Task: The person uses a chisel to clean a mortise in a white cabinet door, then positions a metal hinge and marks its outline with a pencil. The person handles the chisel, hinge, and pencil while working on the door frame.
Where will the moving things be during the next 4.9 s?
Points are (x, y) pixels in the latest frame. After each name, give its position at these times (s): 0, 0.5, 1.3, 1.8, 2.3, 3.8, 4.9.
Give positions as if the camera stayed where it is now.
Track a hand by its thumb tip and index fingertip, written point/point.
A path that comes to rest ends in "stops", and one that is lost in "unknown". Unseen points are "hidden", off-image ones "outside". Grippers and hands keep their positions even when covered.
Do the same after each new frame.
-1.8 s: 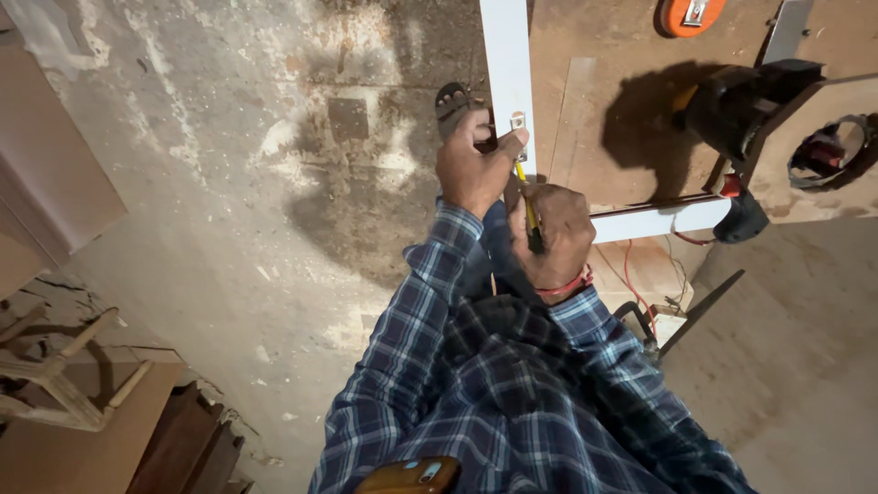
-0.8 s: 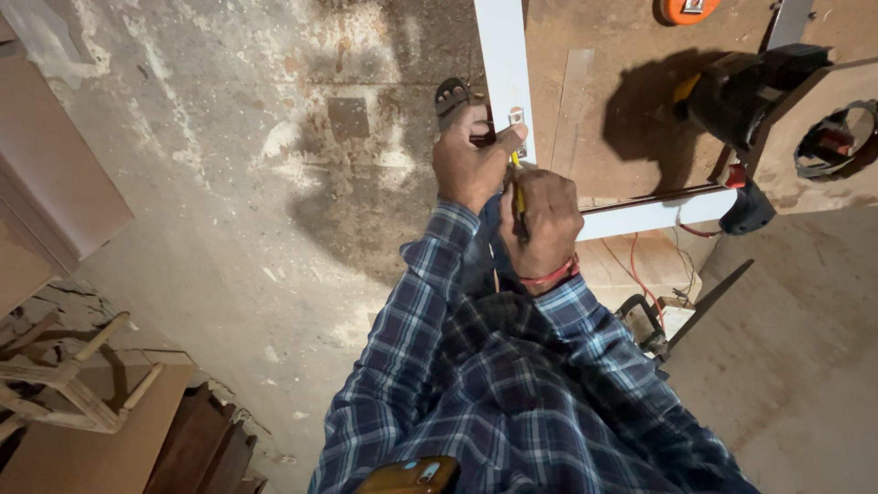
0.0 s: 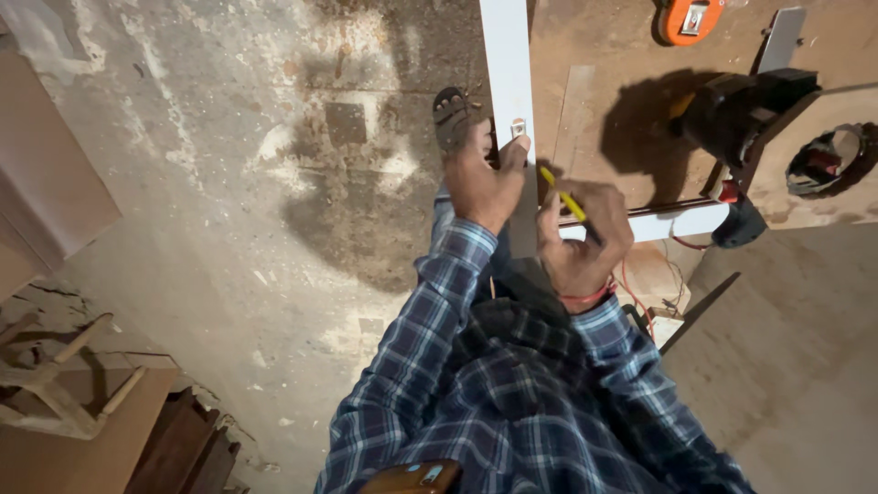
yellow and black pencil: (571, 204) (536, 106) (518, 106) (517, 105) (516, 101) (513, 102) (588, 138)
left hand: (523, 141)/(501, 125) (527, 137)/(480, 113) (524, 136)/(480, 113) (527, 132)/(481, 114) (528, 139)/(479, 116) (522, 145)/(476, 113) (527, 136)/(485, 117)
right hand: (551, 203)/(561, 190) (523, 130)/(533, 101) (520, 133)/(532, 119) (519, 128)/(526, 116) (519, 127)/(525, 109) (517, 124)/(520, 113) (562, 145)/(559, 132)

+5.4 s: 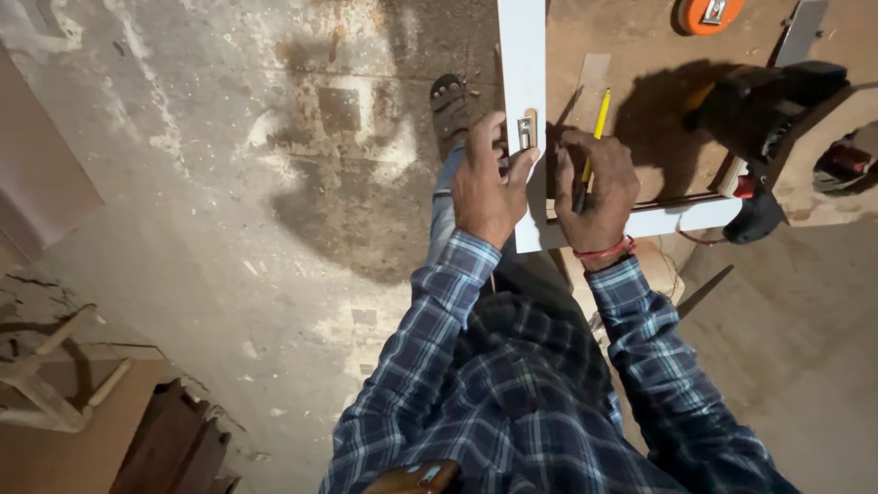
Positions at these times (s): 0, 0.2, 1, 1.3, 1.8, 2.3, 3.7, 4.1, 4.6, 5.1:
yellow and black pencil: (594, 148) (593, 154) (608, 153) (598, 133) (592, 135) (644, 188) (602, 172) (543, 205) stops
small metal hinge plate: (525, 137) (523, 147) (484, 170) (464, 205) (511, 199) (578, 155) (648, 123) stops
clear plastic ruler: (587, 107) (587, 107) (587, 107) (587, 107) (587, 107) (587, 107) (592, 119) (516, 139) (521, 140) (513, 137)
left hand: (537, 154)/(500, 114) (529, 161)/(516, 118) (491, 179)/(484, 161) (480, 204)/(476, 190) (524, 201)/(519, 190) (585, 167)/(577, 141) (505, 176)/(502, 162) (527, 162)/(518, 143) (513, 142)/(511, 131) (502, 140)/(506, 130)
right hand: (570, 159)/(569, 136) (567, 167)/(569, 146) (587, 149)/(588, 145) (574, 129)/(577, 128) (567, 123)/(568, 122) (633, 165)/(638, 152) (580, 148)/(608, 141) (531, 190)/(543, 174) (509, 196)/(544, 179) (511, 191)/(544, 175)

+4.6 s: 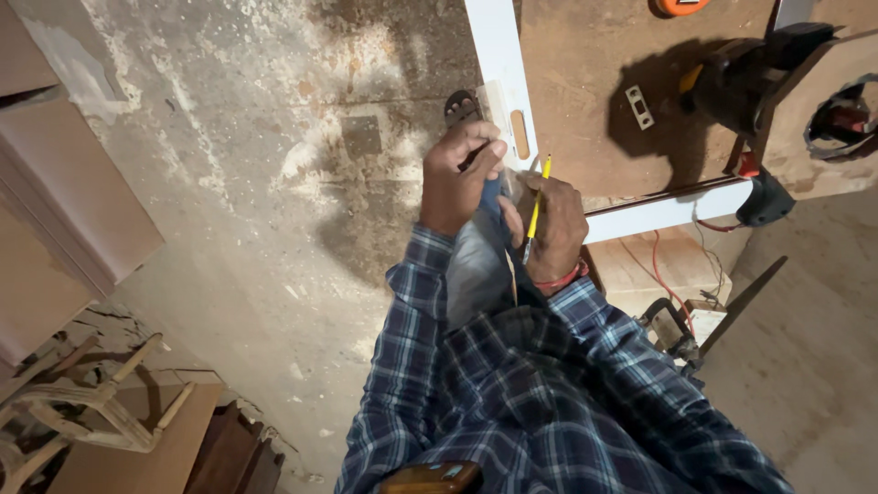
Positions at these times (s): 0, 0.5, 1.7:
right hand: (501, 198)/(531, 177) (502, 192)/(530, 172) (507, 196)/(515, 169)

